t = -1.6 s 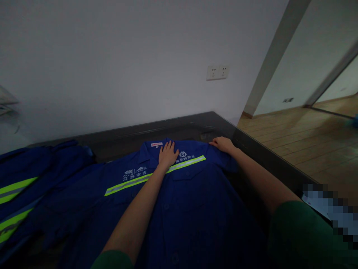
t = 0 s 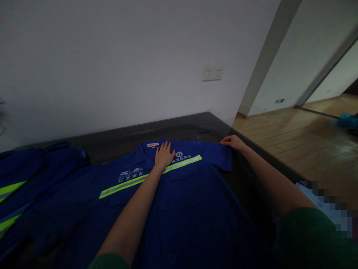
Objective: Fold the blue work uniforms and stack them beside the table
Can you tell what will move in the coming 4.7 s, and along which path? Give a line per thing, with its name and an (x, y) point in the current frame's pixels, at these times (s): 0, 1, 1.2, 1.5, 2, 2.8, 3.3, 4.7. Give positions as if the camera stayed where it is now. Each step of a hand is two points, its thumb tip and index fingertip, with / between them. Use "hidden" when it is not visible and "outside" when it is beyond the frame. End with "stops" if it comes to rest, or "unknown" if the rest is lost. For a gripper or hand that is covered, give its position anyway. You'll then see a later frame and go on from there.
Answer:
right hand: (220, 144)/(220, 144) (201, 141)/(200, 141) (196, 144)/(200, 146) (196, 143)/(197, 145) (193, 142)/(195, 142) (190, 149)/(187, 142) (193, 142)/(194, 142) (185, 149)/(184, 143)

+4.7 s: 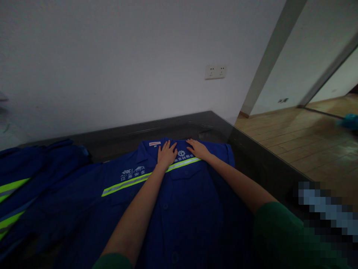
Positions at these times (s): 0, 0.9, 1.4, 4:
blue short-sleeved work shirt: (169, 206) (168, 207) (167, 205) outside
left hand: (176, 149)/(176, 143) (176, 150)/(176, 143) (199, 147)/(198, 141) unknown
right hand: (187, 148)/(185, 142) (183, 145)/(183, 140) (209, 146)/(206, 144) outside

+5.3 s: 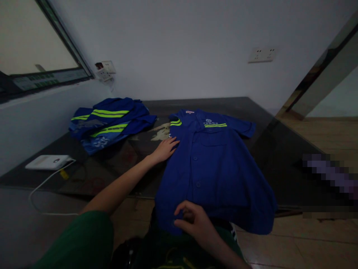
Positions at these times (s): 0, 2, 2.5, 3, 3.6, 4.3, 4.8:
blue short-sleeved work shirt: (207, 166) (206, 167) (201, 148) stops
left hand: (176, 148)/(180, 141) (169, 231)/(171, 210) (163, 110)/(165, 106) (172, 117)/(173, 116) (177, 110)/(176, 113) (181, 114)/(181, 116) (182, 115)/(182, 116)
right hand: (174, 224)/(174, 217) (200, 226)/(189, 210) (209, 153)/(204, 158) (201, 118)/(201, 115) (197, 121)/(194, 119) (202, 125)/(200, 124) (200, 134)/(200, 129)

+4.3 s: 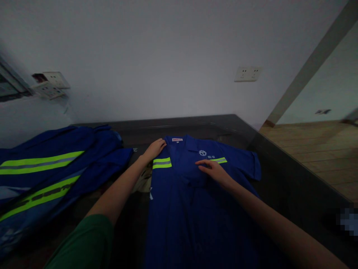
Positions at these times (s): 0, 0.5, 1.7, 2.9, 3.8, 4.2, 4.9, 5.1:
blue short-sleeved work shirt: (197, 202) (197, 203) (196, 209) (198, 221) (198, 221) (197, 222) (196, 221) (195, 218)
left hand: (166, 145)/(166, 147) (168, 146)/(168, 146) (172, 150)/(169, 143) (175, 159)/(175, 151) (182, 171)/(183, 173) (182, 173)/(184, 174) (190, 164)/(189, 152) (185, 160)/(182, 151)
right hand: (199, 168)/(195, 164) (198, 185)/(194, 171) (202, 160)/(203, 159) (182, 187)/(179, 180) (185, 183)/(183, 179) (184, 184)/(184, 179) (195, 159)/(193, 158) (193, 157)/(198, 156)

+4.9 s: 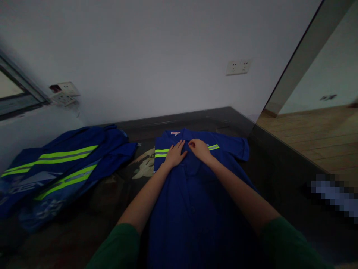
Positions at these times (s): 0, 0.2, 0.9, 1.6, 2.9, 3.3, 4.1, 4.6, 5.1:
blue short-sleeved work shirt: (192, 196) (192, 195) (191, 196) (194, 198) (194, 204) (194, 201) (194, 204) (192, 197) (190, 189)
left hand: (186, 151)/(185, 142) (182, 149)/(179, 142) (184, 150)/(184, 143) (178, 156)/(183, 153) (184, 170)/(186, 161) (177, 166)/(178, 157) (169, 160)/(167, 153) (171, 144)/(169, 138) (169, 142)/(167, 136)
right hand: (190, 147)/(188, 146) (189, 146)/(193, 144) (196, 145)/(197, 143) (185, 168)/(183, 165) (190, 161)/(185, 161) (187, 182)/(181, 172) (187, 183)/(182, 172) (186, 183)/(181, 171) (185, 179)/(180, 167)

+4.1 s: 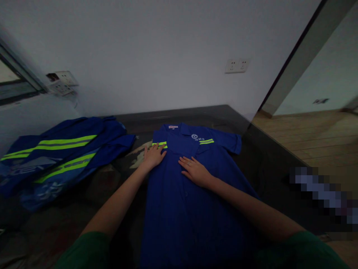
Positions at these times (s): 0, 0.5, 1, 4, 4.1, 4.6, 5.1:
blue short-sleeved work shirt: (188, 191) (186, 185) (185, 178) (181, 204) (182, 205) (182, 207) (179, 197)
left hand: (166, 151)/(164, 145) (169, 137)/(167, 132) (167, 135)/(165, 130) (168, 144)/(161, 135) (168, 146)/(163, 137) (174, 164)/(180, 151) (177, 155)/(176, 155)
right hand: (182, 172)/(178, 162) (182, 172)/(177, 161) (180, 168)/(176, 157) outside outside outside (225, 249)/(211, 246)

